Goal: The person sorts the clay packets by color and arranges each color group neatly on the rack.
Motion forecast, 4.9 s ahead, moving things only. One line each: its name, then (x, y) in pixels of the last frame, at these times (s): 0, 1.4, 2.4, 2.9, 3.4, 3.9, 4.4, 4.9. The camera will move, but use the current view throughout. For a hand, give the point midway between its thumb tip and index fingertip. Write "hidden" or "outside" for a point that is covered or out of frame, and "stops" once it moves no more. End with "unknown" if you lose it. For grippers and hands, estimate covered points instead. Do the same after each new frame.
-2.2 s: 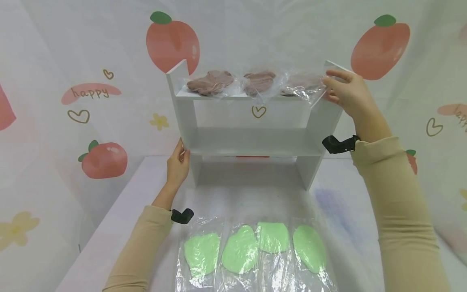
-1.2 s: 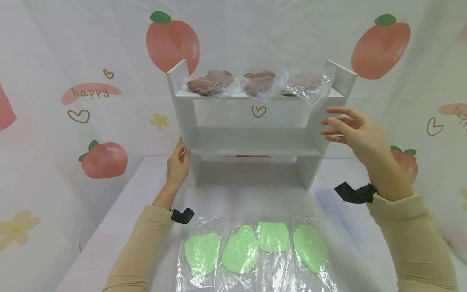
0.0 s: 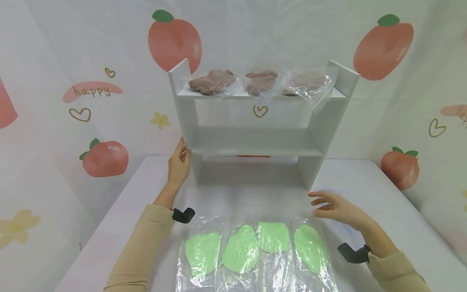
oval green clay packet: (310, 248) (307, 247) (303, 216) (298, 199) (287, 181) (270, 167) (254, 156) (241, 148)
right hand: (310, 205) (303, 229) (304, 203) (301, 193) (290, 180) (275, 168) (259, 157) (244, 148)

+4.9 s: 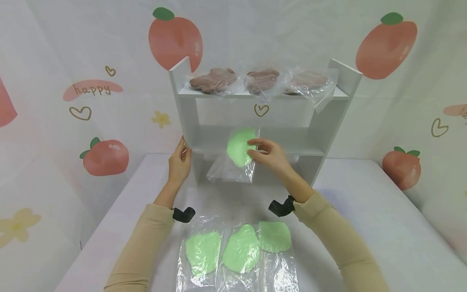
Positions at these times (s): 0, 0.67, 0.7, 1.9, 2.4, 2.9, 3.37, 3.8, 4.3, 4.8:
oval green clay packet: (242, 148) (230, 141) (229, 141) (212, 137) stops
right hand: (245, 148) (231, 142) (230, 142) (216, 138) (216, 137) (224, 139) (237, 157) (257, 185) (279, 215) (278, 227)

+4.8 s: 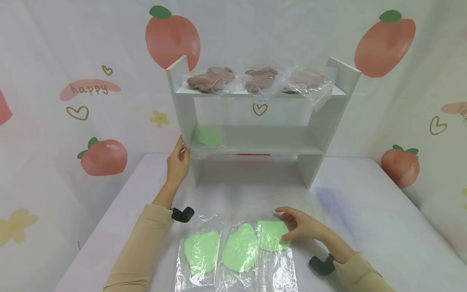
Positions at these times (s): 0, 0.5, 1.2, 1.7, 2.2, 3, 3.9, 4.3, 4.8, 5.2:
square green clay packet: (274, 236) (274, 236) (272, 230) (274, 220) (276, 211) (278, 191) (274, 156) (267, 144) (254, 135) (243, 132)
right hand: (277, 226) (275, 228) (273, 222) (278, 218) (280, 211) (284, 193) (280, 160) (272, 146) (259, 134) (250, 130)

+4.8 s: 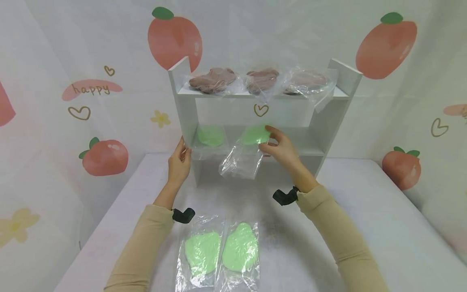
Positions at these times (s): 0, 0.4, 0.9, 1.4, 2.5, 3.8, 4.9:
square green clay packet: (255, 136) (244, 133) (240, 134) stops
pear-shaped green clay packet: (241, 247) (241, 247) (241, 247) (241, 247) (238, 249) (284, 159) (268, 136)
right hand: (260, 135) (252, 131) (253, 134) (261, 187) (242, 239) (295, 152) (276, 133)

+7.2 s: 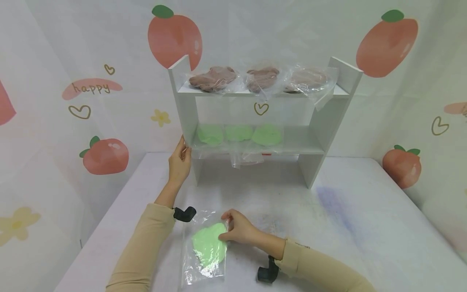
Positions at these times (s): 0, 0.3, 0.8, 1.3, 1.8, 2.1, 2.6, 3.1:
irregular green clay packet: (209, 246) (217, 243) (248, 219) (284, 192) (322, 162) (314, 150) (301, 141) (299, 140)
right hand: (218, 231) (221, 226) (251, 202) (293, 175) (338, 140) (324, 134) (309, 129) (305, 135)

